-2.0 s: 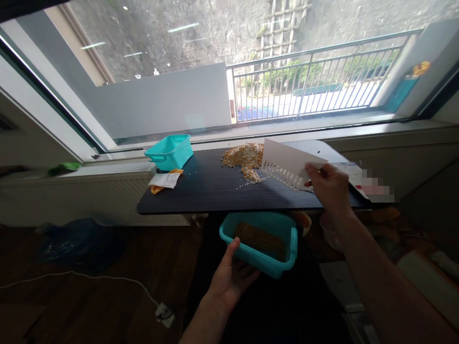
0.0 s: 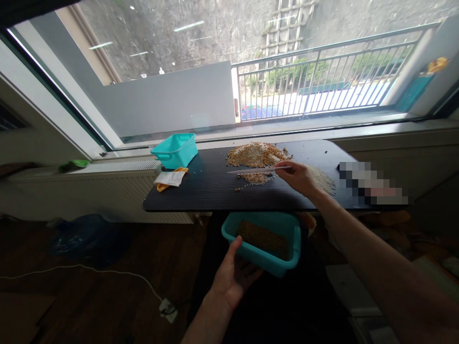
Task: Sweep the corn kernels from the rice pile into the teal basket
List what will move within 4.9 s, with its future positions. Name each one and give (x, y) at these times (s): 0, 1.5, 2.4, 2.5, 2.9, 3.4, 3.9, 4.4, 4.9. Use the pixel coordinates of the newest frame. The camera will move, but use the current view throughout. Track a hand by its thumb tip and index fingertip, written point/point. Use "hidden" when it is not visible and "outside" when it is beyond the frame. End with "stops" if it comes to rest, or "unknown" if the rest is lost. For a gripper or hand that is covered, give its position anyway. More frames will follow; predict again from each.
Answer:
teal basket with corn kernels: (262, 242) (243, 236) (257, 240) (260, 239) (259, 238) (260, 236) (261, 236) (260, 236) (244, 236)
white slotted plastic card: (255, 171) (238, 177) (276, 176) (271, 166) (263, 167) (259, 175) (259, 186) (249, 171) (238, 181)
small pile of rice and corn: (256, 178) (250, 183) (255, 181) (255, 181) (255, 181) (256, 182) (257, 189) (256, 193) (256, 193)
left hand: (238, 236)/(250, 242) (222, 230)/(236, 237) (235, 236)/(245, 241) (237, 236)/(247, 240) (237, 234)/(247, 238) (238, 230)/(249, 235) (239, 230)/(251, 236) (238, 230)/(249, 236) (223, 230)/(234, 237)
right hand: (274, 170)/(274, 169) (259, 174)/(259, 172) (301, 185)/(301, 180) (292, 173)/(292, 169) (282, 167)/(280, 166) (281, 176)/(279, 173) (282, 188)/(280, 185) (269, 171)/(267, 168) (255, 178)/(254, 177)

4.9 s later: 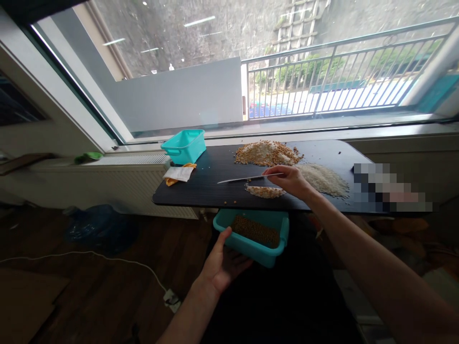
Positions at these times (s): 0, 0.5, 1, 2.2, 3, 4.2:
teal basket with corn kernels: (252, 234) (244, 237) (237, 238) (282, 241) (275, 236) (276, 240)
white slotted plastic card: (247, 179) (252, 182) (227, 190) (294, 182) (319, 199) (312, 198)
left hand: (231, 227)/(241, 234) (219, 226)/(231, 236) (210, 228)/(224, 239) (257, 232)/(268, 239) (255, 236)/(262, 237) (256, 240)/(261, 239)
right hand: (266, 176)/(265, 175) (271, 173)/(270, 173) (246, 178)/(246, 177) (319, 198)/(315, 192) (353, 217)/(351, 211) (350, 213)/(348, 208)

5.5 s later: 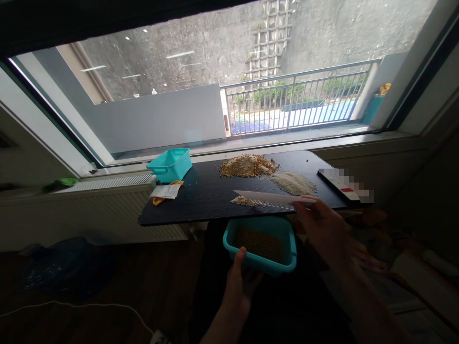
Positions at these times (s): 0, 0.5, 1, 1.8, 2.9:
white slotted plastic card: (271, 200) (273, 200) (268, 201) (261, 195) (244, 186)
right hand: (295, 201)/(295, 199) (297, 202)/(298, 199) (290, 200)/(292, 201) (282, 193)/(284, 195) (262, 181)/(270, 188)

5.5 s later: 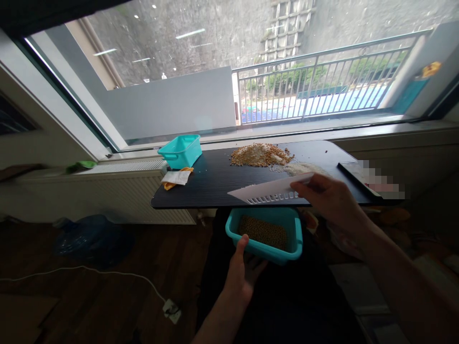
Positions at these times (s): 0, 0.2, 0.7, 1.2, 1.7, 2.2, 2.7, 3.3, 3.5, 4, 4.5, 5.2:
teal basket with corn kernels: (265, 234) (269, 234) (285, 238) (284, 237) stops
white slotted plastic card: (269, 191) (300, 177) (299, 177) (303, 181) (307, 182) (304, 178) (309, 179) (332, 177) (308, 184) (328, 173) (305, 184) (297, 191)
left hand: (245, 234)/(252, 234) (249, 235)/(255, 236) (260, 231)/(269, 236) stops
right hand: (293, 183)/(301, 191) (324, 175)/(334, 183) (322, 173)/(331, 181) (326, 176)/(335, 185) (334, 179)/(341, 185) (328, 175)/(336, 182) (331, 176)/(334, 180) (352, 180)/(353, 184) (332, 185)/(332, 188) (352, 177)/(352, 179) (331, 181)/(335, 185) (324, 187)/(329, 192)

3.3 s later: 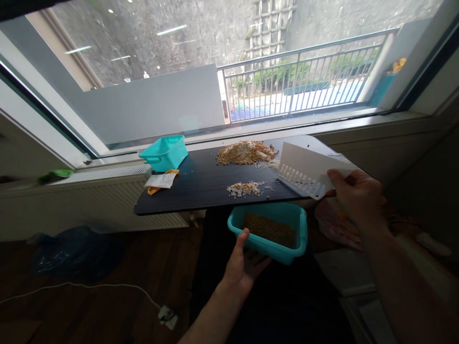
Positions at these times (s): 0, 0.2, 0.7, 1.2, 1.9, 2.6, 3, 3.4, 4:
teal basket with corn kernels: (268, 231) (267, 231) (269, 231) (268, 231) (267, 232) (242, 235) (258, 234) stops
white slotted plastic card: (310, 170) (288, 179) (307, 166) (285, 178) (278, 186) (245, 189) (281, 174) (276, 178) (276, 184)
left hand: (244, 228)/(253, 231) (245, 228)/(254, 232) (244, 227)/(254, 231) (244, 228)/(255, 232) (244, 228)/(253, 232) (222, 234)/(231, 237) (234, 232)/(243, 236) (237, 230)/(245, 234) (239, 229)/(248, 234)
right hand: (327, 172)/(329, 176) (309, 177)/(311, 180) (327, 168)/(328, 170) (308, 174)/(311, 178) (301, 180)/(306, 185) (268, 184)/(268, 187) (304, 172)/(309, 179) (300, 173)/(304, 180) (301, 178)/(309, 186)

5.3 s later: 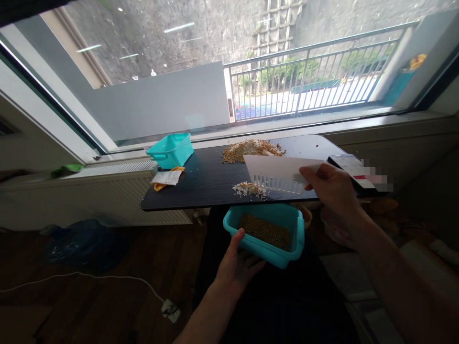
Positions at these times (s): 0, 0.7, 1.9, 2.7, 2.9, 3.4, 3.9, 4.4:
white slotted plastic card: (278, 173) (289, 182) (286, 184) (280, 185) (290, 180) (291, 180) (281, 174) (279, 177)
right hand: (300, 169)/(303, 174) (311, 178)/(318, 185) (308, 179)/(314, 185) (299, 181)/(301, 184) (312, 175)/(313, 177) (311, 175)/(313, 177) (302, 170)/(304, 173) (301, 171)/(305, 174)

